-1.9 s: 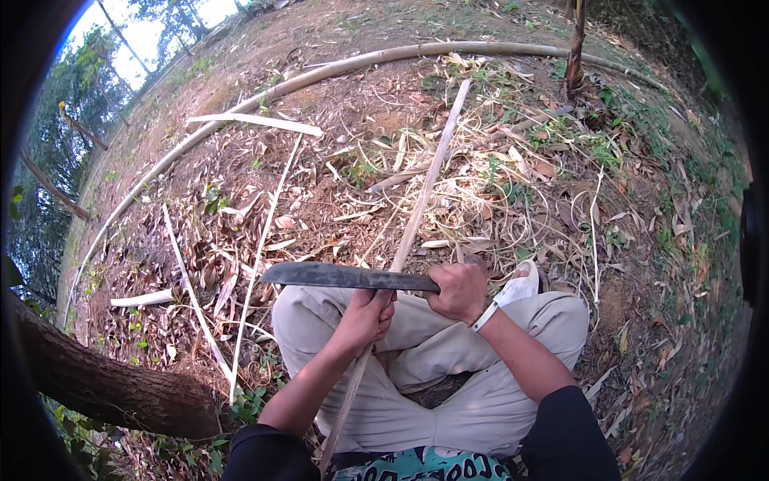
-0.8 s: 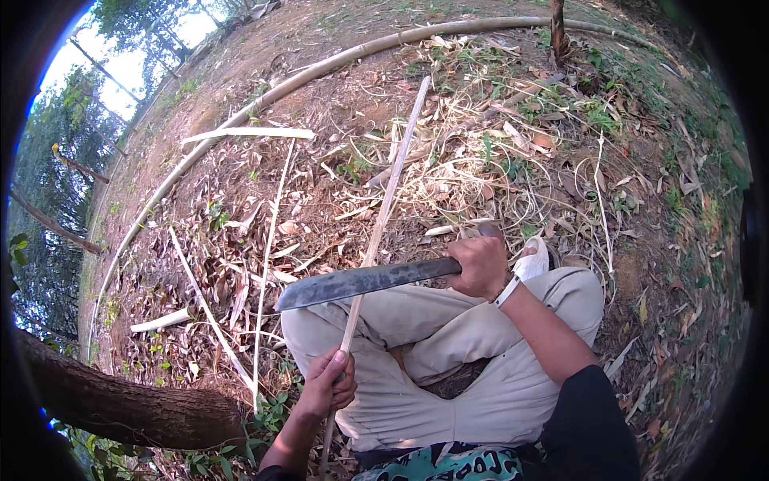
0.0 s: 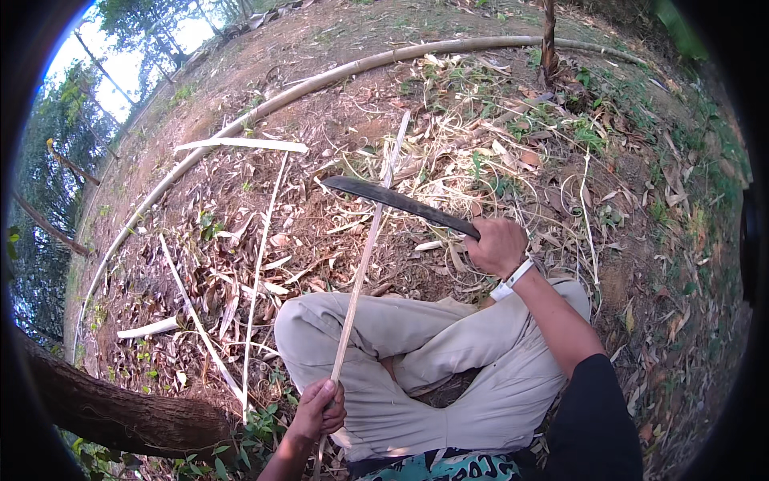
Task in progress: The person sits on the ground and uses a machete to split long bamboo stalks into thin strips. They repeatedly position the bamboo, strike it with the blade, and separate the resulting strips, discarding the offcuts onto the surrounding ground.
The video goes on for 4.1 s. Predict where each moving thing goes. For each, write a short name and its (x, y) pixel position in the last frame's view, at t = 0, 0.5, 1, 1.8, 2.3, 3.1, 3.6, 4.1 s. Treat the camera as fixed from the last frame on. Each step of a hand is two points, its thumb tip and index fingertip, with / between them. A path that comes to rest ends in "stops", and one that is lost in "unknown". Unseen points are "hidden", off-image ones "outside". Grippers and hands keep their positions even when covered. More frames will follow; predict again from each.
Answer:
machete: (421, 210) (422, 233) (444, 188) (513, 153) (505, 161) (490, 166) (493, 164) (494, 174)
shaved pale bamboo strip: (361, 274) (372, 283) (380, 281) (394, 277) (410, 278) (378, 269) (359, 272) (359, 277)
left hand: (328, 380)/(336, 399) (326, 390)/(335, 409) (340, 390)/(347, 409) (352, 398)/(350, 412) (360, 400)/(356, 413) (346, 397)/(349, 417) (335, 389)/(345, 414) (335, 387)/(347, 413)
right hand: (470, 238)/(480, 240) (478, 234)/(484, 229) (491, 213)/(498, 212) (530, 194)/(536, 200) (521, 198)/(528, 202) (520, 206)/(524, 203) stops

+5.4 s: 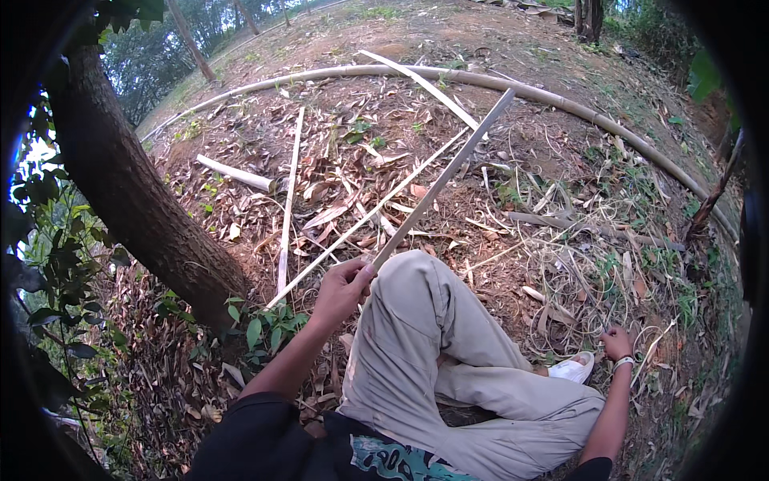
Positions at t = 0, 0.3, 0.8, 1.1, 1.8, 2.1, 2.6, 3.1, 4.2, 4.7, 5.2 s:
machete: (596, 301) (592, 301) (589, 301) (586, 299) (590, 303) (594, 305) (590, 316) (584, 310) (584, 310) (584, 307) (629, 259)
shaved pale bamboo strip: (396, 238) (346, 231) (396, 242) stops
thin pale bamboo strip: (290, 198) (290, 198) (288, 200) (275, 211) (283, 184) stops
wide tan bamboo slat: (597, 230) (597, 230) (597, 230) (597, 230) (597, 230) (597, 230) (598, 231) (590, 215) (608, 71) (600, 39) (564, 177)
left hand: (371, 266)/(375, 275) (337, 236)/(334, 241) (282, 266)/(275, 265) (271, 265)/(267, 266) (299, 222)/(296, 226) (424, 188)/(429, 185) (505, 220)/(503, 215) (509, 203)/(505, 202) outside (514, 28)/(507, 32) (506, 178)/(502, 179)
right hand: (603, 337)/(606, 341) (599, 339)/(602, 345) (600, 343)/(606, 341) (599, 338)/(601, 341) (593, 338)/(598, 341) (599, 330)/(607, 332) (591, 328)/(599, 330) (587, 326)/(592, 327) (588, 327)/(592, 322) (591, 325)/(596, 322) (623, 297)/(614, 311)

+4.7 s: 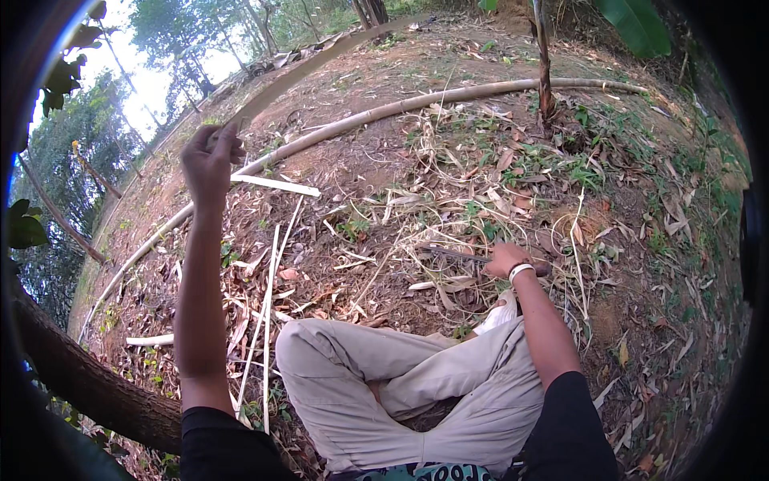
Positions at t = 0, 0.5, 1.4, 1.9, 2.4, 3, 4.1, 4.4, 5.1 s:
machete: (478, 259) (481, 193) hidden outside outside outside outside (530, 51) (484, 38)
wide tan bamboo slat: (315, 60) (361, 186) (412, 18) (441, 53) (438, 51) (433, 61) (416, 48) (441, 62) (477, 86)
left hand: (235, 125)/(236, 129) (300, 230)/(302, 231) outside outside outside outside unknown
right hand: (495, 267)/(501, 259) (498, 225)/(504, 240) outside/(546, 20) outside outside/(508, 8) outside/(499, 9) (489, 38)/(505, 62) (526, 94)/(533, 105) (505, 94)/(510, 107)

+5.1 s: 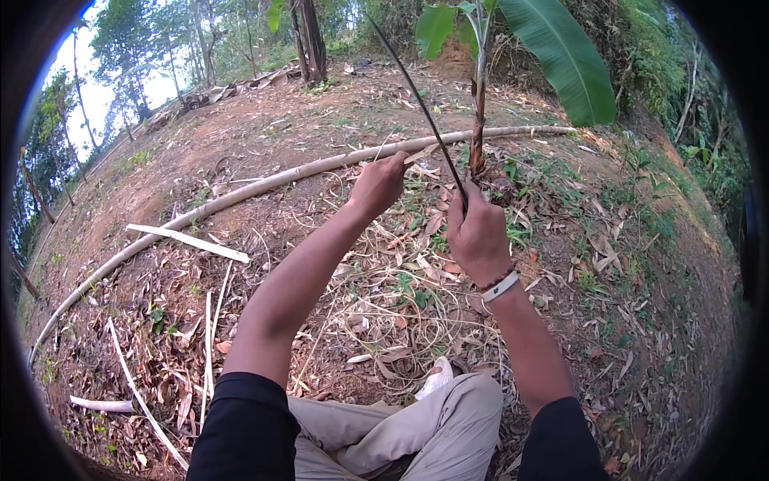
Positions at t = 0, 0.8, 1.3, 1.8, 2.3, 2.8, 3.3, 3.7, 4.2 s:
machete: (437, 135) (457, 131) (572, 133) (667, 155) (501, 137) (474, 138) (457, 139) (610, 153) (440, 134)
wide tan bamboo slat: (411, 158) (411, 163) (430, 121) (424, 140) (428, 146) (415, 146) (409, 150) (409, 144) (403, 152)
left hand: (408, 166)/(403, 159) (408, 171)/(406, 166) (422, 141)/(421, 134) (417, 157)/(410, 150) (417, 161)/(407, 157) (408, 163)/(404, 156) (404, 165)/(399, 155) (406, 159)/(401, 151) (403, 169)/(393, 143)
right hand: (451, 199)/(454, 210) (471, 202)/(472, 221) (552, 192)/(528, 216) (608, 172)/(564, 203) (500, 189)/(484, 220) (470, 196)/(455, 227) (457, 200)/(454, 222) (519, 183)/(504, 198) (461, 193)/(462, 210)

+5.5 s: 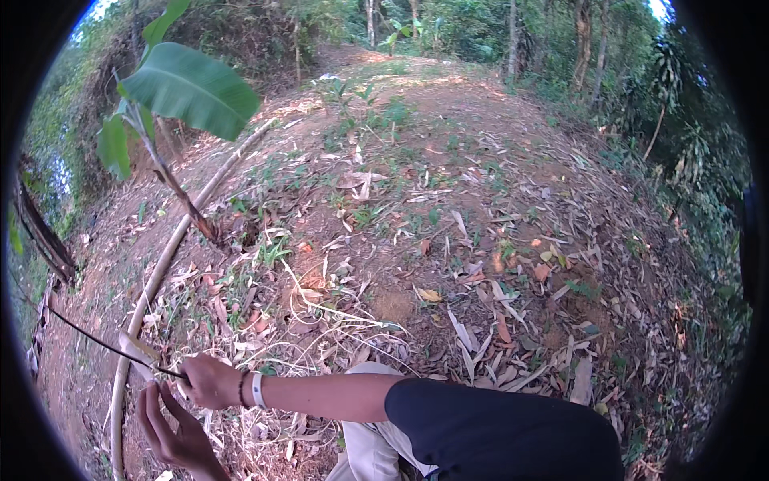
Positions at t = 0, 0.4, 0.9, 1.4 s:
machete: (130, 358) (116, 343) (134, 320) (167, 343)
wide tan bamboo slat: (142, 358) (125, 349) (137, 326) (155, 344)
left hand: (152, 397)/(140, 390) (127, 357)/(108, 343) (132, 329)/(121, 323) (131, 333)/(123, 334)
right hand: (180, 389)/(193, 392) (174, 390)/(187, 375) (201, 357)/(190, 341) (215, 365)/(215, 361)

